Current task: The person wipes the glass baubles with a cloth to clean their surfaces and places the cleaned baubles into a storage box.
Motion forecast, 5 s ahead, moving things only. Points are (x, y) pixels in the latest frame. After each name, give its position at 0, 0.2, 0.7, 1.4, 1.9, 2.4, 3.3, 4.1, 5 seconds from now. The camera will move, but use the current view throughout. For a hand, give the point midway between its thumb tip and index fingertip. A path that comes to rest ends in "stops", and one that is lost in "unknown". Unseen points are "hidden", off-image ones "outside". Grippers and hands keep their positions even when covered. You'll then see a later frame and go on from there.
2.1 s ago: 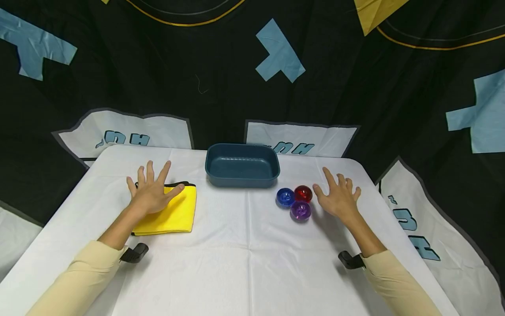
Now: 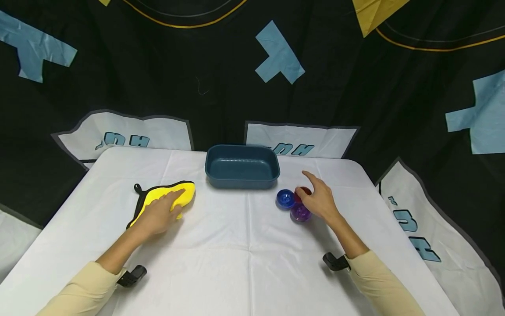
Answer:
yellow cloth with black trim: (162, 197) (168, 192) (171, 194) (181, 183) (191, 189) (203, 193) (235, 192) (237, 191) (240, 192)
red glass bauble: (303, 194) (303, 194) (303, 194) (303, 194) (302, 193) (306, 186) (265, 184) (253, 185) (254, 184)
left hand: (184, 198) (180, 189) (175, 171) (176, 163) (189, 169) (205, 170) (236, 171) (244, 174) (247, 182)
right hand: (302, 180) (302, 182) (304, 183) (301, 190) (302, 190) (307, 181) (265, 179) (250, 177) (256, 180)

